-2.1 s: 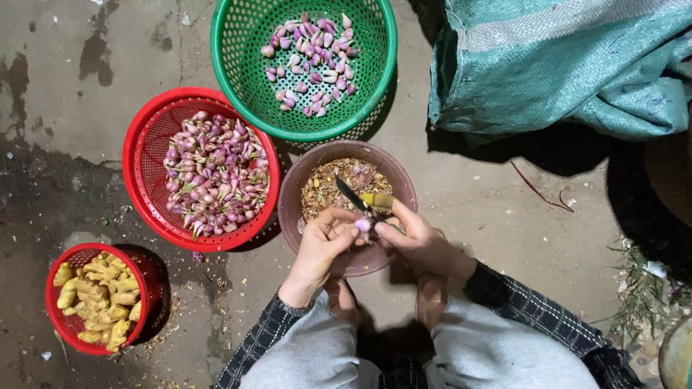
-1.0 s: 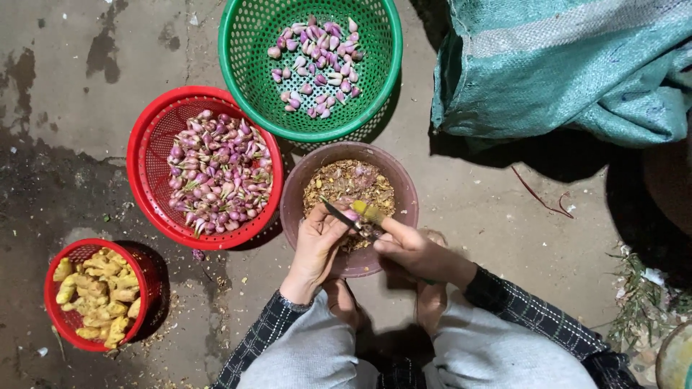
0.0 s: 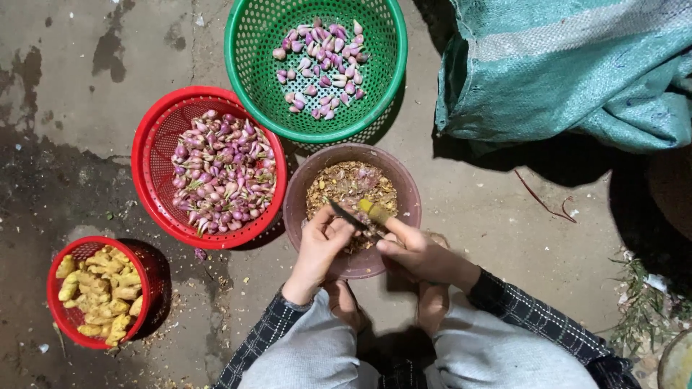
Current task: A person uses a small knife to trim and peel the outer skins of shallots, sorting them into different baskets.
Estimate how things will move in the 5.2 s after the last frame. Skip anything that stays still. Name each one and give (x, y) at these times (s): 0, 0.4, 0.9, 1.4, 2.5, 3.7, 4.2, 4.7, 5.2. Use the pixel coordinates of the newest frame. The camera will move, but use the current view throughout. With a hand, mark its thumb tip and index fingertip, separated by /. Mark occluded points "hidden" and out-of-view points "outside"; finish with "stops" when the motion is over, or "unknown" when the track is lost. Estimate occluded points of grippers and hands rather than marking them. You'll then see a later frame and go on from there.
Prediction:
small knife with green handle: (367, 229) (366, 227) (396, 224) (384, 225) (364, 243) (367, 238) (363, 241) (392, 244) (367, 239)
purple shallot with green sprout: hidden hidden hidden hidden (343, 236) (354, 220) stops
left hand: (355, 230)/(348, 212) (361, 239)/(355, 224) (205, 169)/(206, 166) (250, 174)/(235, 164) (348, 239)/(342, 222) (354, 238)/(350, 208) (350, 233)/(348, 214) (347, 235)/(350, 214) (348, 236)/(343, 214)
right hand: (379, 243)/(382, 245) (379, 243)/(367, 215) (398, 225)/(391, 205) (384, 229)/(377, 201) (372, 259)/(383, 261) (375, 249)/(371, 245) (376, 254)/(366, 244) (392, 233)/(376, 215) (377, 250)/(379, 247)

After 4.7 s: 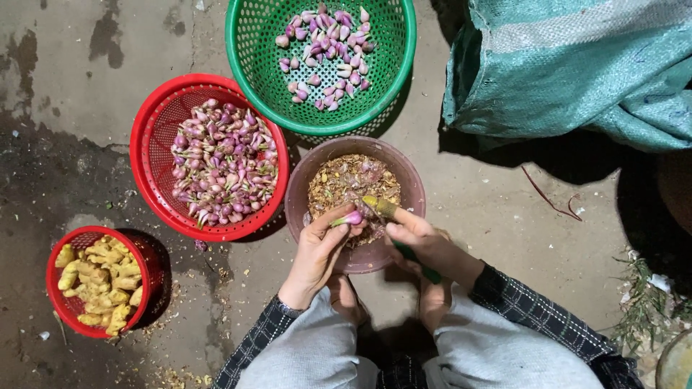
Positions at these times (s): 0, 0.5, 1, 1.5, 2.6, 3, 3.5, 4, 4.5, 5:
small knife with green handle: (391, 236) (367, 231) (386, 229) (364, 229) (369, 231) (388, 219) (374, 211) (400, 177) (479, 188) (652, 209)
purple shallot with green sprout: (353, 218) (350, 214) (351, 216) (345, 220) (343, 226) (345, 207) (342, 180) (326, 157) hidden hidden
left hand: (346, 227)/(349, 205) (347, 228)/(342, 205) (346, 225)/(345, 203) (355, 230)/(348, 212) (351, 235)/(345, 221) (335, 213)/(340, 196) (331, 191)/(329, 169) (322, 166)/(323, 143) (277, 105)/(259, 76) (206, 153)/(207, 153)
right hand: (392, 225)/(376, 206) (376, 242)/(378, 239) (385, 233)/(373, 206) (374, 243)/(369, 234) (381, 244)/(368, 231) (388, 216)/(378, 201) (368, 207)/(356, 194) (395, 152)/(381, 128) (477, 176)/(482, 148) (636, 222)/(681, 162)

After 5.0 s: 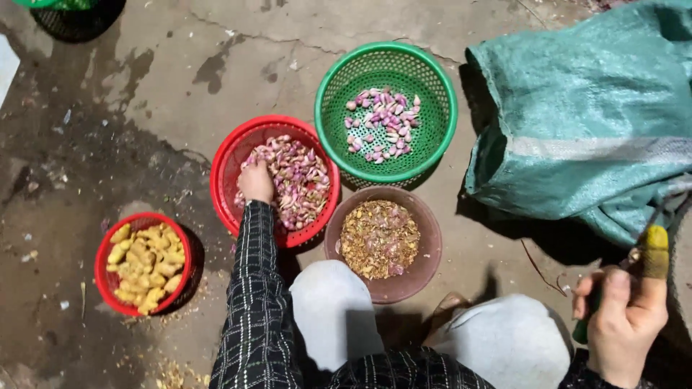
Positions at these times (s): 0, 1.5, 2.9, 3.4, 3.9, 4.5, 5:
small knife with green handle: (627, 263) (390, 269) (393, 266) (400, 276) (394, 269) stops
purple shallot: hidden (374, 269) (378, 256) (381, 250) (385, 247) stops
left hand: (262, 165)/(261, 166) (374, 247)/(372, 232) (383, 261)/(377, 246) (382, 251)/(377, 245) (377, 255)/(373, 245) (379, 256)/(375, 248) (382, 252)/(375, 241)
right hand: (616, 271)/(647, 232) (392, 284)/(402, 287) (404, 281)/(399, 244) (406, 275)/(396, 247) (401, 279)/(392, 263) (400, 277)/(395, 270) (405, 272)/(395, 260)

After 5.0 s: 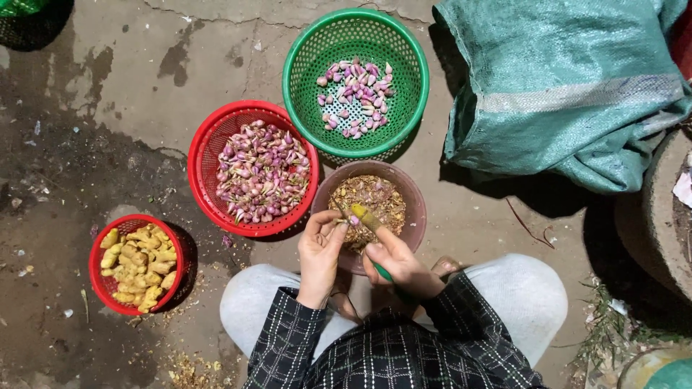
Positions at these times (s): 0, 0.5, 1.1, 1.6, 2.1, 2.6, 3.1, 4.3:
small knife with green handle: (362, 239) (360, 238) (390, 238) (368, 227) (377, 236) (378, 231) (374, 237) (363, 233)
purple shallot: hidden hidden hidden (354, 206) (347, 218) (367, 232) (354, 219) (346, 218)
left hand: (346, 225)/(339, 214) (344, 231)/(339, 222) (339, 146)/(339, 151) (353, 206)/(351, 183) (353, 227)/(350, 214) (364, 239)/(364, 227) (352, 229)/(345, 216) (345, 221)/(339, 209)
right hand: (371, 242)/(361, 231) (366, 248)/(360, 241) (393, 216)/(385, 206) (380, 231)/(374, 231) (382, 239)/(374, 233) (386, 227)/(375, 204) (382, 237)/(363, 223) (371, 245)/(363, 233)

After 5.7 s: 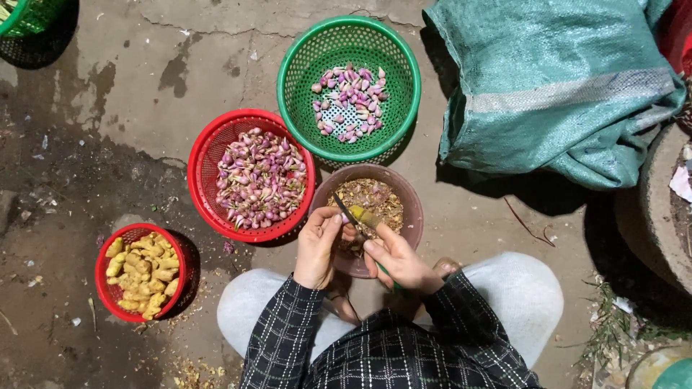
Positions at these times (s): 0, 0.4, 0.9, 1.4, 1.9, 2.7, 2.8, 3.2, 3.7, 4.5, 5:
small knife with green handle: (362, 233) (378, 233) (374, 232) (373, 228) (353, 248) (357, 241) (362, 242) (351, 251) (353, 247) stops
purple shallot: (344, 218) (338, 164) hidden hidden hidden hidden hidden hidden hidden hidden hidden
purple shallot: hidden hidden hidden hidden (319, 226) (340, 233) (348, 239) (321, 229) (327, 237) stops
purple shallot: hidden hidden hidden hidden hidden (322, 240) (327, 244) (306, 235) (311, 239) stops
left hand: (336, 216)/(340, 211) (326, 168)/(323, 145) (238, 172)/(243, 162) (242, 161)/(236, 157) (325, 237)/(320, 217) (344, 236)/(338, 227) (355, 243)/(348, 232) (328, 229)/(322, 217) (335, 238)/(328, 227) (338, 240)/(332, 236) (338, 239)/(331, 227)
right hand: (371, 241)/(362, 235) (383, 231)/(382, 209) (377, 242)/(370, 223) (376, 238)/(369, 213) (362, 258)/(357, 243) (368, 255)/(357, 237) (371, 246)/(363, 220) (360, 265)/(349, 235) (353, 260)/(359, 269) (358, 264)/(351, 241) (363, 257)/(361, 255)

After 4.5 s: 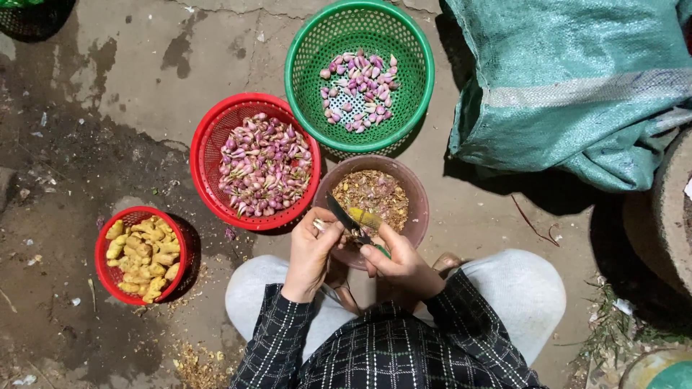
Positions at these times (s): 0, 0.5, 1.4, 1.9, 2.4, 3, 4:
small knife with green handle: (359, 231) (358, 229) (392, 227) (366, 223) (373, 217) (374, 225) (373, 241)
purple shallot: (320, 225) (318, 224) (359, 183) (348, 211) (368, 221) (349, 214) (343, 213)
left hand: (343, 224)/(337, 220) (344, 223)/(336, 211) (353, 185)/(353, 162) (351, 215)/(346, 199) (364, 226)/(361, 211) (354, 223)/(351, 206) (350, 223)/(342, 207)
right hand: (363, 249)/(356, 225) (368, 242)/(366, 240) (395, 218)/(386, 202) (374, 237)/(373, 238) (382, 226)/(378, 199) (389, 230)/(374, 227) (380, 236)/(368, 236)

